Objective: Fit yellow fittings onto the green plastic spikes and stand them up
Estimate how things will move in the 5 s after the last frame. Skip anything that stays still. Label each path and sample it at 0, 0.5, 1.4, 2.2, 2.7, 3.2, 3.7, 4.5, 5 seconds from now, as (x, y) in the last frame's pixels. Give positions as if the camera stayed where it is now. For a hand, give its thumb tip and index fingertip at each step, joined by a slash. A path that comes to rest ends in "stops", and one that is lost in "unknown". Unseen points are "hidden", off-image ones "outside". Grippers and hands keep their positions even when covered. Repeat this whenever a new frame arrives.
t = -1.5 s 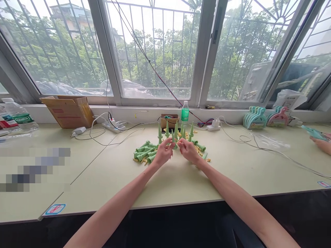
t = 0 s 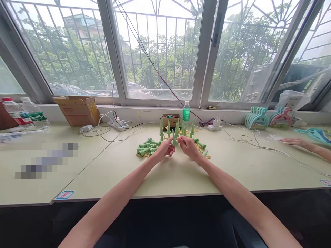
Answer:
green plastic spike: (174, 139) (176, 141) (177, 145) (176, 139) (175, 141) (176, 142) (176, 140) stops
left hand: (174, 137)/(174, 147) (175, 137)/(175, 143) (178, 142)/(177, 138) (173, 135)/(173, 138) (174, 135)/(176, 148) (176, 137)/(177, 143) (178, 140)/(175, 145) (180, 142)/(177, 139) (175, 136)/(175, 147)

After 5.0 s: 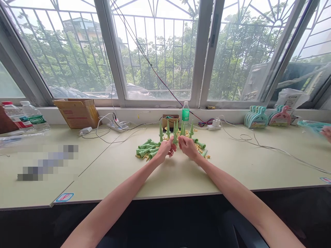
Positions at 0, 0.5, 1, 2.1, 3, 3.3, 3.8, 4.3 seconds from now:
green plastic spike: (175, 138) (178, 141) (178, 145) (176, 136) stops
left hand: (175, 136)/(175, 148) (178, 138)/(178, 147) (178, 140)/(173, 142) (178, 139)/(175, 143) (175, 137)/(178, 143) (181, 142)/(180, 142) (176, 136)/(177, 142) (175, 136)/(177, 149)

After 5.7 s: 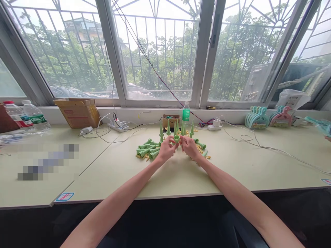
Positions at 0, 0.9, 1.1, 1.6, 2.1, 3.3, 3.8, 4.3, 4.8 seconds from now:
left hand: (181, 143)/(176, 141) (175, 138)/(178, 145) (177, 141)/(178, 145) (181, 145)/(179, 146) (182, 144)/(177, 146) (180, 145)/(180, 143) (180, 144)/(180, 139) (176, 140)/(180, 140) (174, 137)/(178, 143)

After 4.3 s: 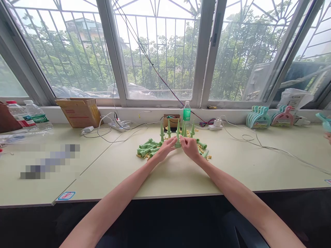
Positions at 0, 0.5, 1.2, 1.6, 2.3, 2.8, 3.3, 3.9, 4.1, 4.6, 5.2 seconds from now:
left hand: (177, 139)/(181, 140) (175, 137)/(179, 143) (177, 137)/(178, 144) (181, 143)/(178, 145) (183, 145)/(179, 150) (178, 145)/(179, 146) (180, 145)/(178, 149) stops

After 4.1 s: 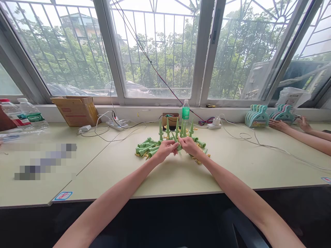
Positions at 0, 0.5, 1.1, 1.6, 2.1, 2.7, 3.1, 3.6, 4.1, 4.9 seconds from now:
green plastic spike: (176, 141) (176, 141) (176, 139) (175, 140) (175, 141) (174, 141) (174, 141) (174, 141) (175, 138) (175, 133)
left hand: (180, 143)/(177, 149) (179, 143)/(177, 148) (180, 143)/(176, 147) (177, 139)/(174, 145) (176, 138)/(174, 144) (176, 138)/(173, 145) (176, 138)/(173, 145) (176, 138)/(174, 145) (175, 137)/(174, 144) (174, 135)/(174, 141)
right hand: (179, 138)/(186, 144) (178, 138)/(185, 146) (179, 138)/(184, 145) (178, 138)/(183, 145) (177, 139)/(182, 145) (176, 142)/(181, 147) (176, 143)/(181, 148) (176, 143)/(180, 148) (173, 145)/(174, 148) (172, 143)/(175, 142)

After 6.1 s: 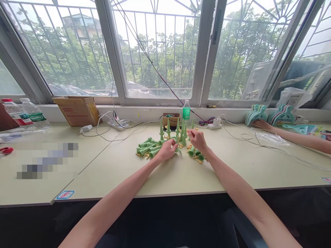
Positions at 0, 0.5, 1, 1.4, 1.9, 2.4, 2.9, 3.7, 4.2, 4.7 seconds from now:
small yellow fitting: hidden hidden hidden hidden (184, 146) (179, 139) (177, 140) (179, 138) stops
left hand: (180, 145)/(176, 146) (180, 147)/(177, 147) (175, 147)/(173, 146) (177, 147)/(174, 140) (174, 137)/(172, 139) (175, 136)/(173, 143) (176, 138)/(174, 144) (172, 136)/(171, 138) (176, 142)/(174, 144) (171, 138)/(170, 143)
right hand: (189, 131)/(192, 138) (189, 138)/(193, 143) (186, 145)/(189, 146) (187, 146)/(189, 147) (187, 146)/(188, 147) (179, 140)/(181, 143) (178, 142)/(178, 144) (180, 137)/(179, 139) stops

